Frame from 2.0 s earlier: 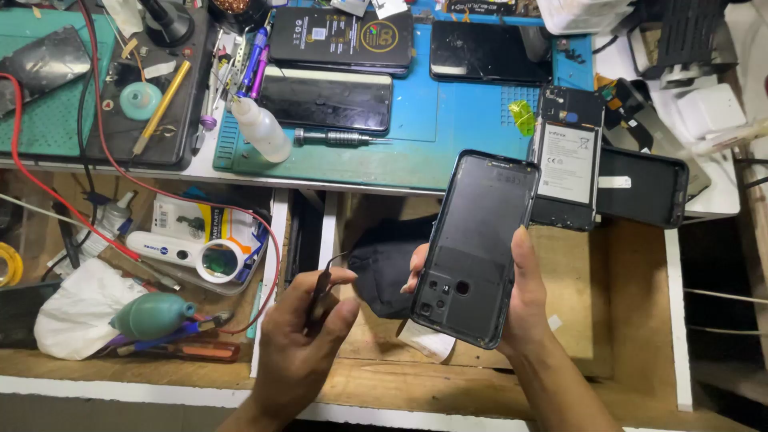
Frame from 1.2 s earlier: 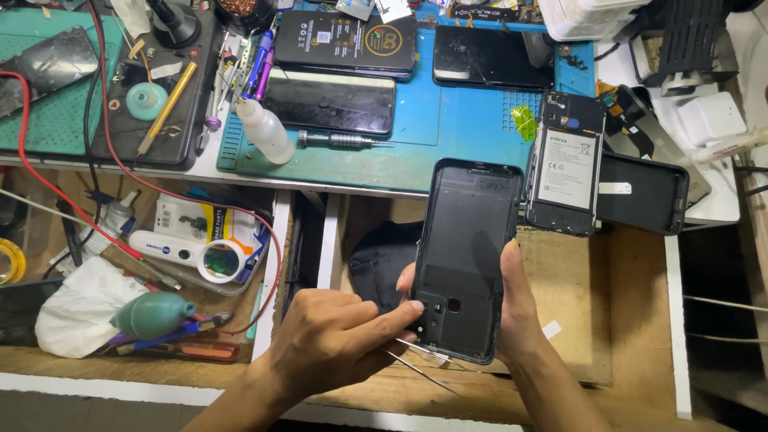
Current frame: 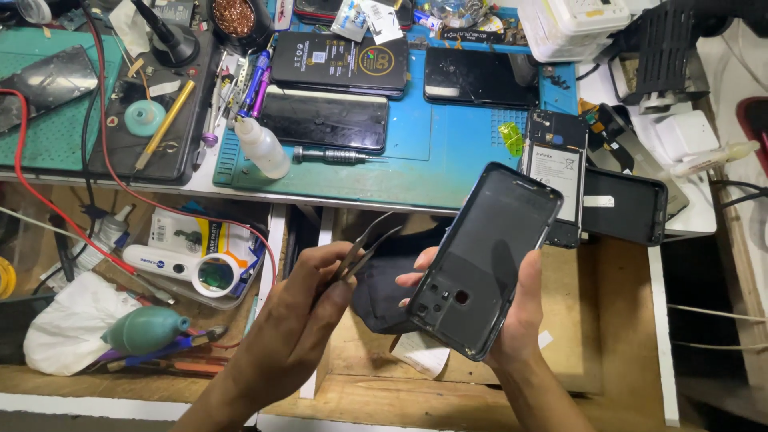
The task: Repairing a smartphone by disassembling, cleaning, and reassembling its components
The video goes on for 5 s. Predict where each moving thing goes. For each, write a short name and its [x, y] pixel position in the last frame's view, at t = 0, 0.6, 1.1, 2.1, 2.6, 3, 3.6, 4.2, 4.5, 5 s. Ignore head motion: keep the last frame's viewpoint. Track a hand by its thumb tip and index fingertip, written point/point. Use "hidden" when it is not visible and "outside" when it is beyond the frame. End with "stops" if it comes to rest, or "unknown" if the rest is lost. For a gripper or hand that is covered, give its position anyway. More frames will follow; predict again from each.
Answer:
black phone back cover: [485, 260] [457, 208] [420, 202] stops
curved metal tweezers: [353, 258] [345, 210] [336, 215] [347, 205] stops
left hand: [347, 286]/[361, 252] [306, 207]/[341, 207] [314, 202]/[330, 209] [325, 203]/[338, 204] [327, 204]/[340, 206] [327, 206]/[340, 206] [323, 203]/[338, 205] stops
right hand: [537, 255]/[433, 248] [537, 190]/[402, 218] [459, 174]/[380, 204] [454, 170]/[382, 195] stops

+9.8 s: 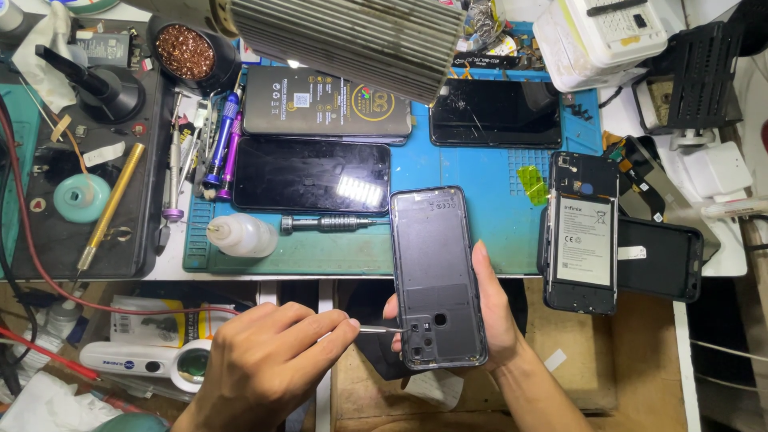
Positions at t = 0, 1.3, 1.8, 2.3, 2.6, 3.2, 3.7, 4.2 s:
black phone back cover: [437, 276] [460, 262] [463, 245] [453, 237] stops
curved metal tweezers: [360, 328] [346, 326] [369, 305] [376, 296] [377, 295] [378, 298] stops
left hand: [332, 328]/[348, 328] [340, 331]/[349, 314] [369, 306]/[376, 299] [350, 294]/[376, 295] [350, 290]/[375, 293] [356, 296]/[373, 297] stops
right hand: [479, 246]/[393, 277] [532, 247]/[404, 262] [521, 223]/[426, 245] [501, 213]/[406, 233] stops

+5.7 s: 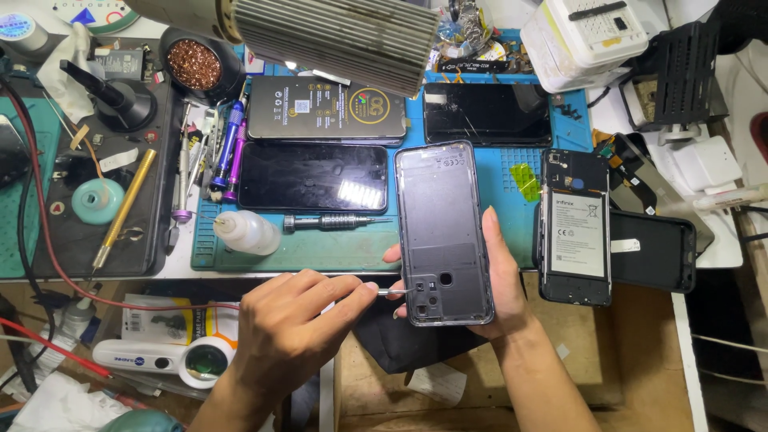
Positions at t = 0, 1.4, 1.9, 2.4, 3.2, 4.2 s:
black phone back cover: [443, 233] [421, 244] [435, 270] [448, 275] [447, 273] [452, 267]
curved metal tweezers: [373, 290] hidden [339, 304] [349, 298] [339, 310] [347, 303]
left hand: [354, 284]/[366, 293] [433, 290]/[438, 283] [381, 305]/[393, 308] [397, 310]/[392, 316] [382, 305]/[391, 323] [387, 301]/[390, 323]
right hand: [490, 212]/[399, 225] [457, 225]/[416, 247] [493, 261]/[394, 260] [503, 283]/[382, 287] [510, 265]/[394, 281] [509, 257]/[416, 248]

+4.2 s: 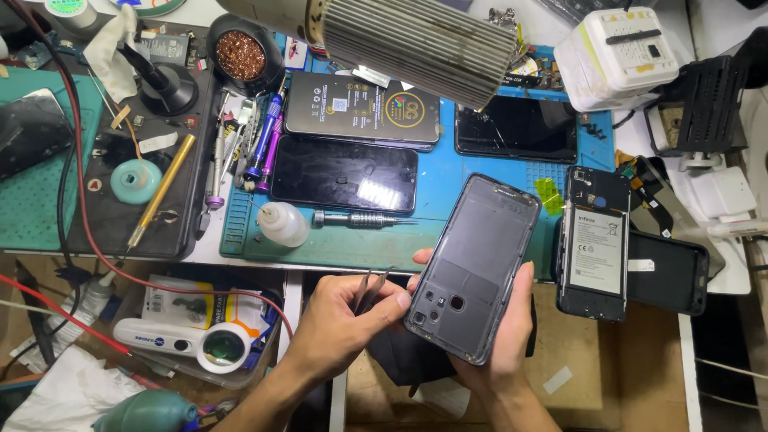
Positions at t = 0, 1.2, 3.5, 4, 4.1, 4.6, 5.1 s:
black phone back cover: [473, 268] [479, 256] hidden hidden hidden [495, 247] [493, 244]
curved metal tweezers: [366, 295] [394, 293] hidden hidden hidden [410, 282] [404, 295]
left hand: [405, 296]/[406, 318] [373, 283]/[387, 290] unknown

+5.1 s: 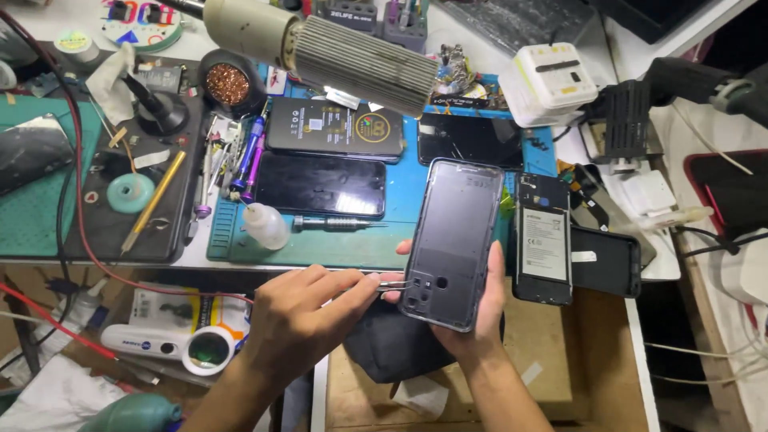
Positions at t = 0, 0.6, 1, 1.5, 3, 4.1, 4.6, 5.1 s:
black phone back cover: [454, 244] [449, 244] [449, 245] [446, 247] [419, 252] [415, 247] stops
curved metal tweezers: [376, 286] [375, 285] [375, 286] [374, 288] [337, 290] [338, 300] stops
left hand: [360, 280]/[376, 282] [360, 277]/[373, 281] [358, 280]/[373, 281] [354, 280]/[371, 281] [377, 292]/[378, 301] [378, 293]/[350, 322] [379, 293]/[342, 325] [378, 291]/[355, 318]
right hand: [496, 244]/[418, 228] [493, 242]/[411, 234] [493, 243]/[411, 236] [489, 245]/[409, 238] [460, 246]/[405, 241] [393, 289]/[421, 228] [394, 288]/[423, 227] [394, 288]/[420, 235]

